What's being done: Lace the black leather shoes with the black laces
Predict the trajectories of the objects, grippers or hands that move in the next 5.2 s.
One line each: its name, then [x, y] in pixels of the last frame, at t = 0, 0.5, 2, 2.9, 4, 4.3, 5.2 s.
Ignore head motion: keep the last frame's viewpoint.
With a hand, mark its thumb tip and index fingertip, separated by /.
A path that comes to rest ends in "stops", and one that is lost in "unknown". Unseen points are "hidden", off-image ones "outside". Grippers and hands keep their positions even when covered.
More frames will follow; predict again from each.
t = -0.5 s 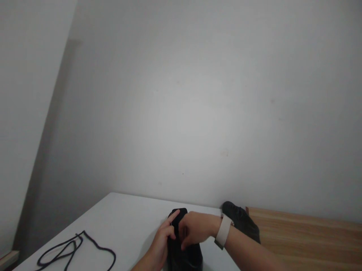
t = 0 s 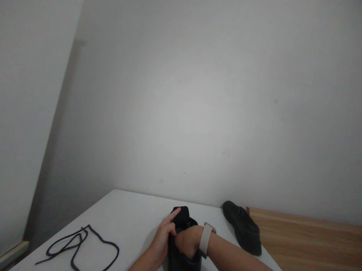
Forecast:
black leather shoe: [183, 230] [176, 226] [179, 238] stops
black shoelace: [81, 242] [81, 242] [152, 216] [174, 199] [166, 218] [165, 218] [162, 216]
left hand: [175, 233]/[180, 210] [162, 224]/[164, 200] [149, 208]/[144, 221] [118, 182]/[119, 177] [164, 203]/[165, 202] [166, 207]/[164, 208] [170, 220]/[168, 218]
right hand: [188, 261]/[188, 256] [180, 245]/[175, 247] [177, 207]/[175, 216] [226, 197]/[229, 194] [203, 211]/[202, 210] [196, 220]/[196, 217] [192, 223]/[192, 221]

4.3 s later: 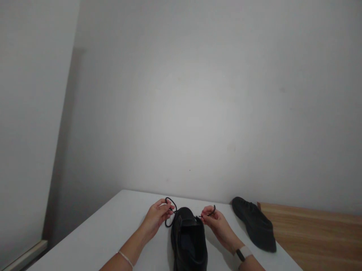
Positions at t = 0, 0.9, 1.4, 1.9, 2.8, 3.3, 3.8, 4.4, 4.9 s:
black leather shoe: [188, 240] [188, 240] [188, 240] [188, 240] [188, 240] [184, 226] [179, 219] [186, 217] [186, 217]
black shoelace: [173, 215] [169, 213] [169, 211] [171, 212] [171, 211] [170, 209] [171, 209] [189, 193] [188, 185]
left hand: [173, 204]/[171, 205] [178, 217]/[176, 215] [179, 218]/[175, 216] [180, 219]/[177, 220] [180, 220]/[175, 221] [180, 220]/[175, 221] [179, 220]/[175, 220] [168, 201]/[167, 205] [190, 195]/[189, 196]
right hand: [203, 216]/[204, 214] [200, 219]/[200, 217] [198, 219]/[199, 219] [198, 220]/[199, 221] [204, 212]/[207, 227] [193, 216]/[186, 217] [186, 216]/[180, 217] [204, 180]/[198, 182] [205, 168]/[194, 167]

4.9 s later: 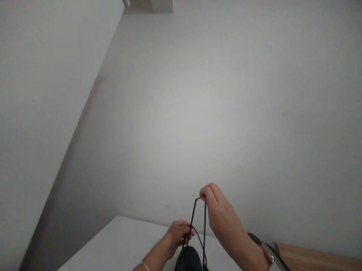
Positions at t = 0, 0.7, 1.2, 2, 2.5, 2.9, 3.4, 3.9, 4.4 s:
black leather shoe: [189, 261] outside outside outside stops
black shoelace: [192, 222] [191, 218] [194, 214] [197, 252] [176, 260] outside [206, 270] stops
left hand: [193, 231]/[192, 233] outside/[205, 269] [205, 263]/[199, 235] [171, 183]/[173, 186] [129, 213]/[132, 215] [178, 247]/[176, 253] outside stops
right hand: [211, 201]/[198, 200] [206, 171]/[195, 173] [213, 171]/[202, 170] [233, 182]/[235, 183] [279, 247]/[283, 250] [218, 254]/[213, 253] outside outside outside

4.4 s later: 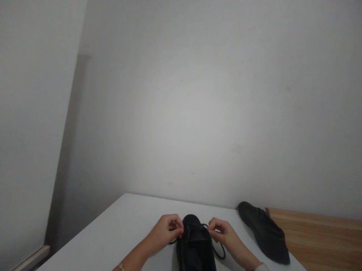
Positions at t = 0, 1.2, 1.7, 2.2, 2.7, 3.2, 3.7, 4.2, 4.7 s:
black leather shoe: [196, 245] [196, 245] [196, 245] [196, 245] [196, 245] [196, 245] [192, 242] [190, 243] [192, 238]
black shoelace: [204, 226] [203, 226] [203, 226] [203, 226] [202, 225] [201, 226] [169, 252] [168, 252] [202, 214]
left hand: [187, 232]/[183, 232] [187, 235]/[184, 232] [187, 234]/[184, 233] [186, 235]/[184, 233] [186, 234]/[184, 233] [185, 234]/[183, 233] [185, 237]/[183, 232] [184, 235]/[184, 231] [197, 210]/[199, 218]
right hand: [207, 232]/[211, 235] [210, 233]/[205, 232] [206, 230]/[207, 234] [207, 232]/[209, 234] [206, 229]/[207, 230] [208, 223]/[205, 229] [205, 225]/[198, 229] [195, 229]/[190, 231] [201, 194]/[198, 196]

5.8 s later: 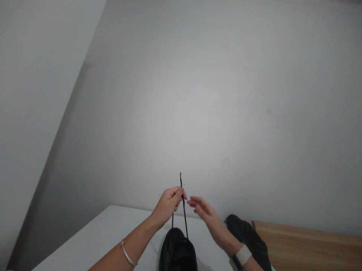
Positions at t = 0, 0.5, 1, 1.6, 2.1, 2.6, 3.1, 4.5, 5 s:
black leather shoe: [178, 252] [176, 257] [175, 261] [179, 260] [179, 260] [179, 260] [179, 260] [183, 259] [182, 260]
black shoelace: [184, 214] [196, 217] [192, 220] [191, 222] [191, 239] [193, 242] [190, 238] [184, 247] [182, 246]
left hand: [185, 188]/[185, 200] [203, 196]/[201, 210] [199, 200]/[203, 209] [196, 198]/[202, 196] [150, 199]/[151, 204] [164, 231]/[165, 236] [167, 248]/[167, 254] [171, 254]/[179, 253] [168, 254]/[177, 256]

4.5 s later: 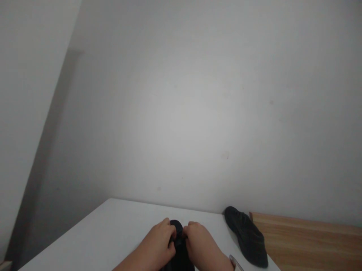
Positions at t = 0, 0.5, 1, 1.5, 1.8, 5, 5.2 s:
black shoelace: [180, 238] [179, 237] [179, 230] [186, 220] [185, 213] [178, 246] [181, 244]
left hand: [168, 245]/[176, 244] [165, 245]/[174, 247] [172, 231]/[178, 233] [180, 189]/[181, 189] [189, 192]/[190, 202] [163, 253]/[175, 252] [168, 251]/[176, 254]
right hand: [191, 239]/[182, 241] [188, 236]/[182, 241] [186, 232]/[180, 234] [191, 191]/[189, 192] [188, 191]/[186, 192] [196, 259]/[182, 247] [197, 252]/[183, 245]

